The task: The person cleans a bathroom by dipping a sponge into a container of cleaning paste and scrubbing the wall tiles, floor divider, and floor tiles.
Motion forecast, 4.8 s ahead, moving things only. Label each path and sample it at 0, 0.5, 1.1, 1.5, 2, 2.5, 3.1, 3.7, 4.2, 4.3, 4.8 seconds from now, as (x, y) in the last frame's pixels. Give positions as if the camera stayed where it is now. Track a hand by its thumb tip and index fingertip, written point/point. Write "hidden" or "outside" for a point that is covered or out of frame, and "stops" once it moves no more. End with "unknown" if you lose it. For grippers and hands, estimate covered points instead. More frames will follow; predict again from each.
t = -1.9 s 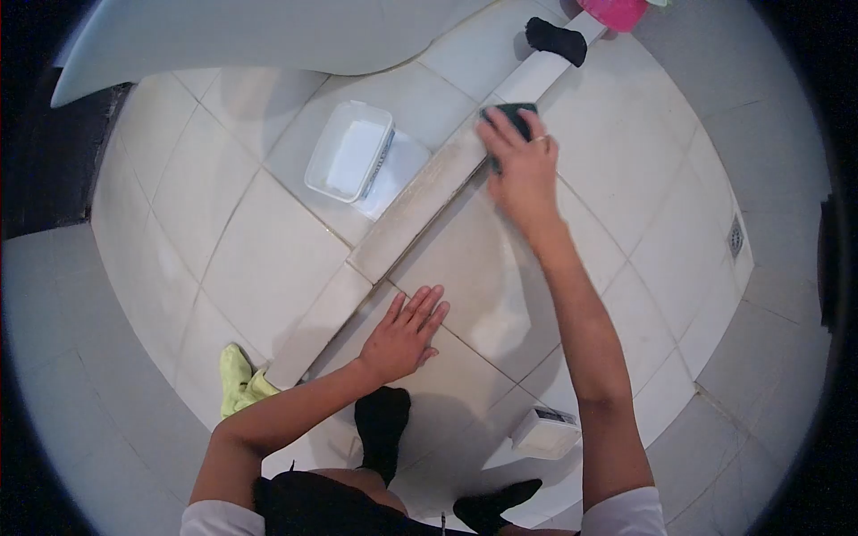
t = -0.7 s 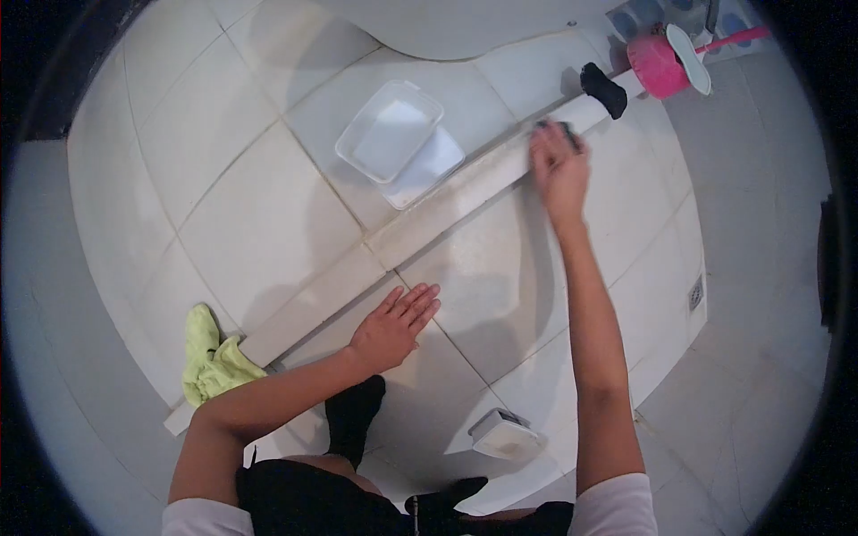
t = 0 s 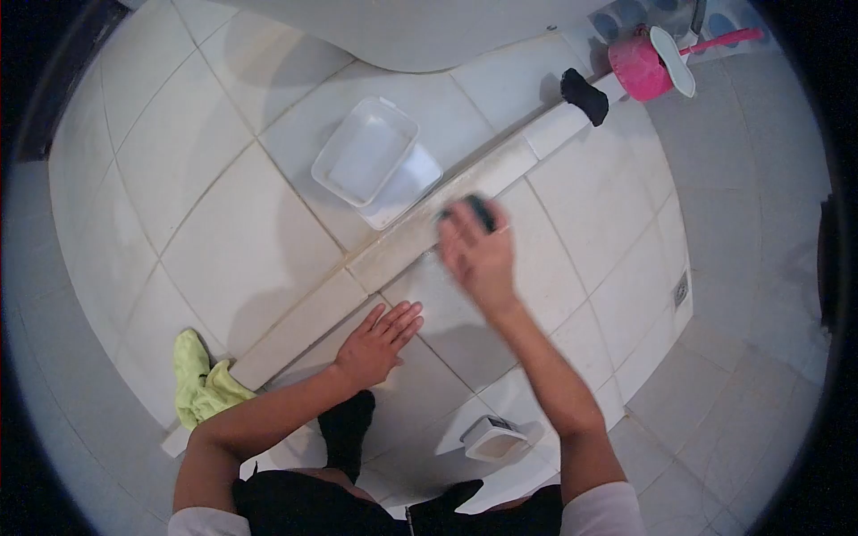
dark green scrub sponge: (469, 214) (516, 154) (447, 191) (503, 201) (459, 231) (503, 183) (544, 153) (511, 165) (515, 158) (468, 210) (504, 186)
right hand: (446, 237)/(451, 217) (493, 161)/(494, 146) (411, 222)/(411, 205) (488, 197)/(514, 192) (450, 226)/(475, 213) (467, 188)/(481, 165) (494, 167)/(500, 150) (490, 179)/(497, 160) (487, 177)/(494, 154) (462, 206)/(470, 180) (487, 211)/(491, 173)

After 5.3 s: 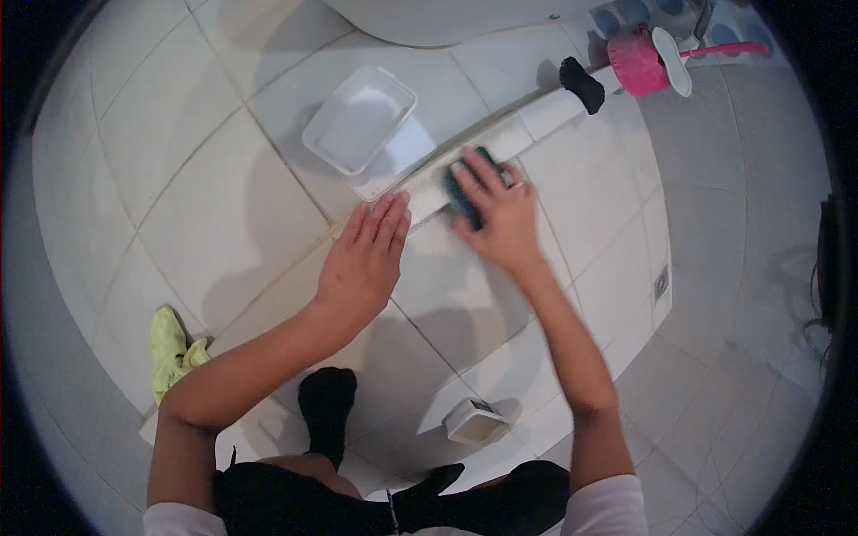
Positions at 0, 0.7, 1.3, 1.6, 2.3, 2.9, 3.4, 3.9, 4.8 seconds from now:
dark green scrub sponge: (473, 185) (526, 131) (475, 176) (561, 108) (399, 216) (466, 176) (318, 277) (432, 240) (483, 326)
small black cloth: (582, 84) (582, 84) (582, 84) (605, 71) (585, 71) stops
left hand: (392, 267)/(399, 210) (369, 267)/(390, 223) (374, 264)/(393, 222) (372, 266)/(393, 223) (277, 210)/(303, 188) (330, 262)/(330, 229) (311, 211)/(315, 199) (402, 230)/(417, 194) (504, 237)/(538, 233)
right hand: (461, 220)/(462, 167) (497, 173)/(484, 136) (491, 180)/(484, 138) (551, 132)/(563, 93) (399, 240)/(382, 217) (439, 198)/(444, 161) (306, 305)/(291, 279) (411, 256)/(417, 229) (458, 338)/(462, 309)

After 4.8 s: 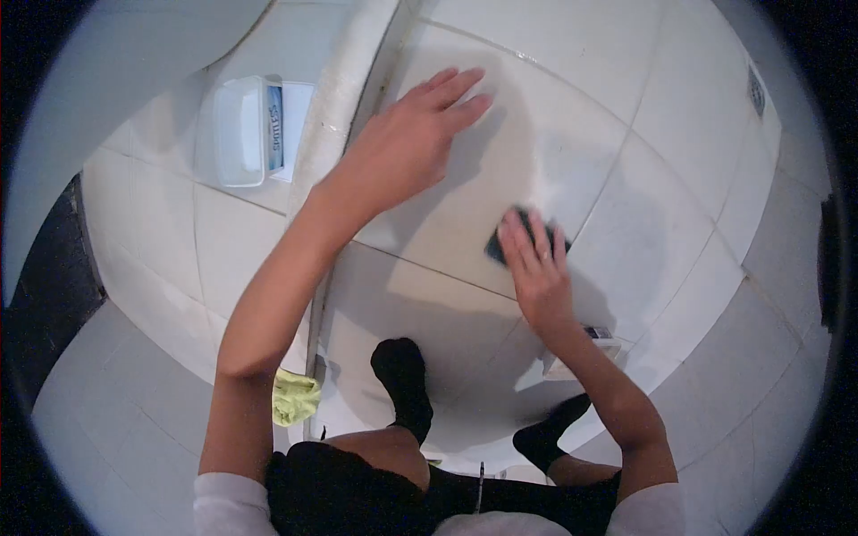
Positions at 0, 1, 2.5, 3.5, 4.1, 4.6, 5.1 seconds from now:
dark green scrub sponge: (526, 241) (663, 225) (619, 112) (629, 157) (592, 163) (584, 63) (566, 58)
left hand: (444, 130)/(490, 93) (509, 93)/(504, 48) (502, 94)/(499, 43) unknown
right hand: (499, 268)/(486, 232) (633, 221)/(674, 214) (599, 128)/(611, 98) (611, 175)/(621, 146) (563, 178)/(584, 146) (558, 76)/(571, 45) (537, 73)/(553, 42)

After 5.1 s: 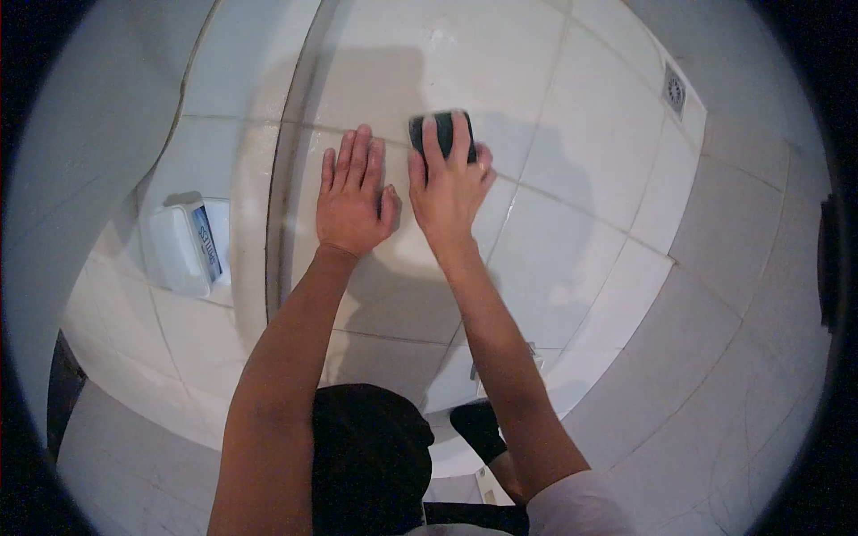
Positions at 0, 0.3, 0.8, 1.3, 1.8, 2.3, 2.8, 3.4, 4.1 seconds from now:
dark green scrub sponge: (442, 138) (448, 139) (463, 130) (363, 79) outside (578, 3) outside (646, 62) outside
right hand: (415, 160)/(428, 125) (419, 158)/(432, 126) (442, 151)/(449, 119) (357, 103)/(345, 73) outside outside (522, 1)/outside (623, 42)/(644, 46) outside

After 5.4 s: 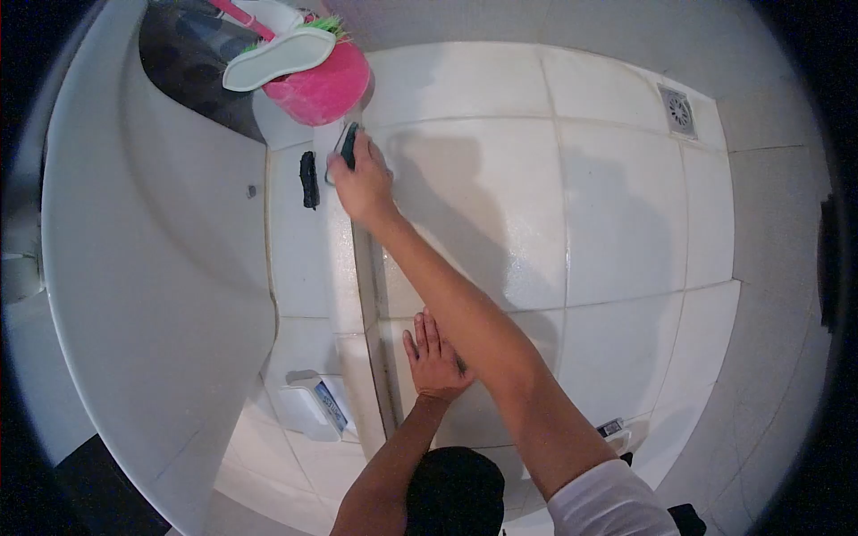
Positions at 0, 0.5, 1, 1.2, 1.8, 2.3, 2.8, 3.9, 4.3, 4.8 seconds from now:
dark green scrub sponge: (345, 150) (365, 105) (384, 89) (395, 91) (391, 89) (635, 129) (705, 213) (706, 241) (692, 306) (638, 247)
left hand: (478, 357)/(441, 318) (473, 353)/(437, 317) (472, 354)/(436, 317) (473, 354)/(439, 315) (472, 353)/(437, 314) (472, 355)/(436, 316) (471, 353)/(438, 312) (463, 349)/(447, 317) (461, 350)/(439, 322) (595, 347)/(572, 325)
right hand: (330, 157)/(359, 131) (357, 116)/(366, 103) (372, 126)/(367, 95) (390, 115)/(381, 89) (383, 119)/(388, 101) (622, 140)/(622, 127) (687, 210)/(695, 200) (693, 254)/(698, 231) (685, 323)/(688, 299) (632, 277)/(628, 256)

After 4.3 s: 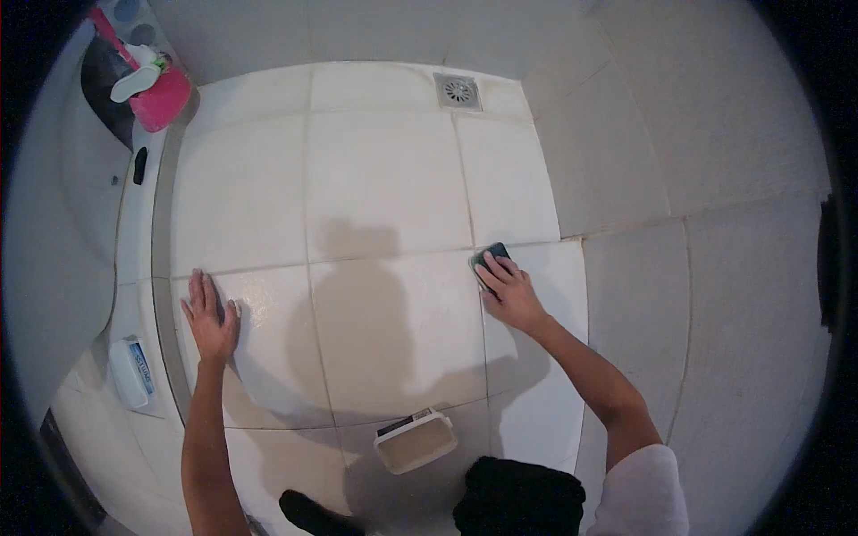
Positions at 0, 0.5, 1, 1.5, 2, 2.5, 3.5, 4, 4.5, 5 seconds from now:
dark green scrub sponge: (491, 263) (388, 202) (512, 217) (517, 206) (526, 161) (504, 128) (468, 122) (484, 117) (476, 121) (524, 142)
left hand: (227, 308)/(203, 274) (359, 310)/(321, 281) stops
right hand: (489, 284)/(482, 255) (388, 233)/(377, 212) (501, 239)/(499, 216) (508, 225)/(506, 201) (505, 164)/(516, 148) (487, 139)/(492, 122) (459, 133)/(462, 115) (467, 125)/(473, 114) (460, 134)/(468, 114) (506, 141)/(533, 143)

